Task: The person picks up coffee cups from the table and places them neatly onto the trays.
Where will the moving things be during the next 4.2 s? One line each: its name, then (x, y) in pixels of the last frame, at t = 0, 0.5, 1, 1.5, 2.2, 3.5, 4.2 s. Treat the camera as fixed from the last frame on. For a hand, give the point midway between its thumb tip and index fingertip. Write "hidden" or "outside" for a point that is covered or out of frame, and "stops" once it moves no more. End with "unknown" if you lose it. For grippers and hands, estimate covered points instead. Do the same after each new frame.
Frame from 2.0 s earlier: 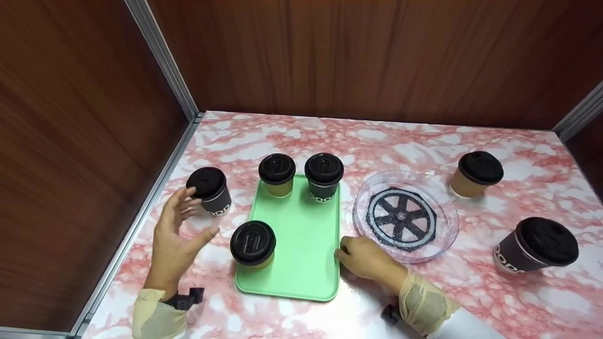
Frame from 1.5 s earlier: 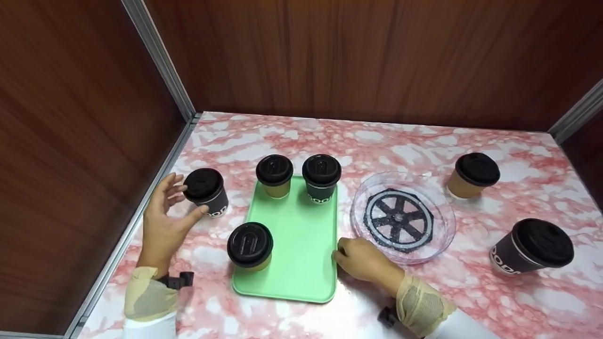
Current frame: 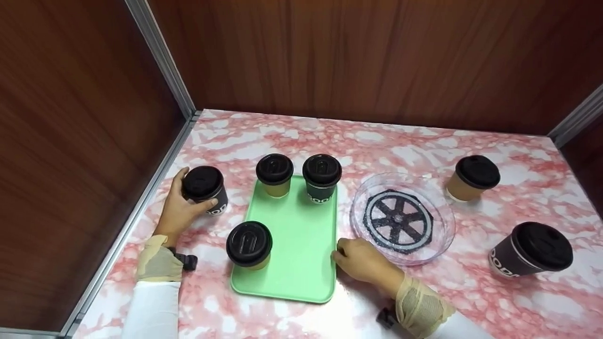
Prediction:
black lidded coffee cup: (205, 190) (209, 190) (210, 187) (214, 183) (226, 180) (275, 210) (311, 234)
left hand: (206, 181) (213, 183) (213, 180) (218, 177) (231, 176) (282, 206) (316, 230)

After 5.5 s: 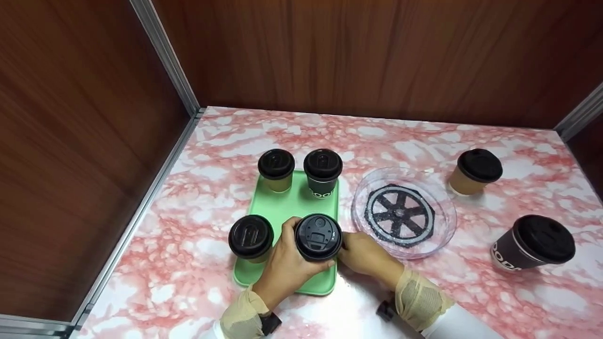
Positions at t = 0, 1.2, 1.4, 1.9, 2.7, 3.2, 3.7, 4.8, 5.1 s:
left hand: (322, 238) (320, 237) (320, 237) (316, 235) (315, 230) (318, 224) (341, 230) (396, 247) (387, 236)
right hand: (339, 245) (339, 246) (339, 246) (338, 246) (341, 246) (351, 251) (379, 243) (438, 209) (443, 197)

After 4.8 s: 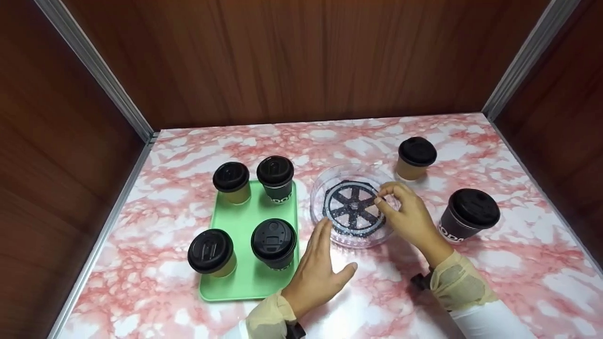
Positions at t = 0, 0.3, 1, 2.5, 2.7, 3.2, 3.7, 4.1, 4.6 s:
clear round turntable tray: (355, 206) (355, 206) (355, 206) (365, 222) stops
left hand: (347, 237) (340, 229) (331, 220) (337, 235) (337, 234) unknown
right hand: (381, 197) (387, 185) (402, 188) (418, 212) (417, 211) (429, 215) (494, 208) (500, 202) (487, 204)

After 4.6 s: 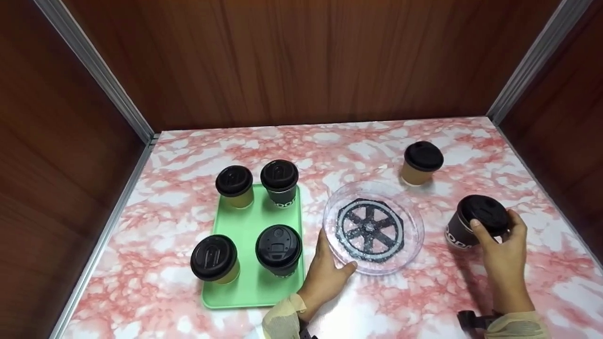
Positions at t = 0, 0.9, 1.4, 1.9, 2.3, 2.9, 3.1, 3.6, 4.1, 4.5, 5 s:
black lidded coffee cup: (477, 221) (481, 221) (476, 215) (472, 214) (458, 213) (447, 216) (451, 220) (447, 213) (410, 222) (393, 229) (382, 230)
right hand: (496, 211) (501, 212) (493, 206) (489, 207) (476, 206) (464, 206) (466, 210) (464, 205) (426, 212) (408, 216) (397, 219)

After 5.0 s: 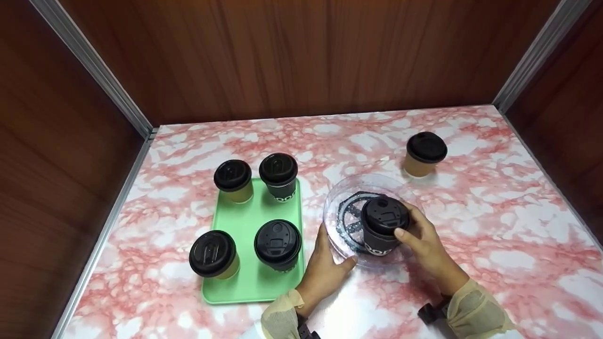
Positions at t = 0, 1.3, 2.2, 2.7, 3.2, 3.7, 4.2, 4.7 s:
black lidded coffee cup: (383, 224) (381, 224) (382, 224) (382, 224) (382, 224) (375, 222) (367, 220) (360, 215)
right hand: (399, 213) (403, 210) (415, 166) (398, 172) (405, 178) (413, 186) (420, 197) (426, 212)

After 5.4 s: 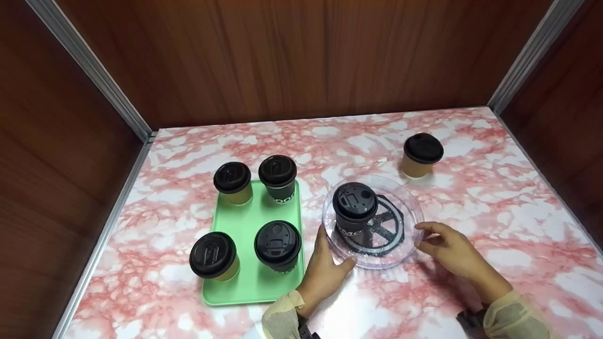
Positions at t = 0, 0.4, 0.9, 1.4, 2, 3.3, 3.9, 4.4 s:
black lidded coffee cup: (354, 208) (354, 205) (354, 198) (358, 191) (367, 186) stops
right hand: (419, 231) (416, 243) (407, 257) (386, 269) (357, 268) (350, 265) stops

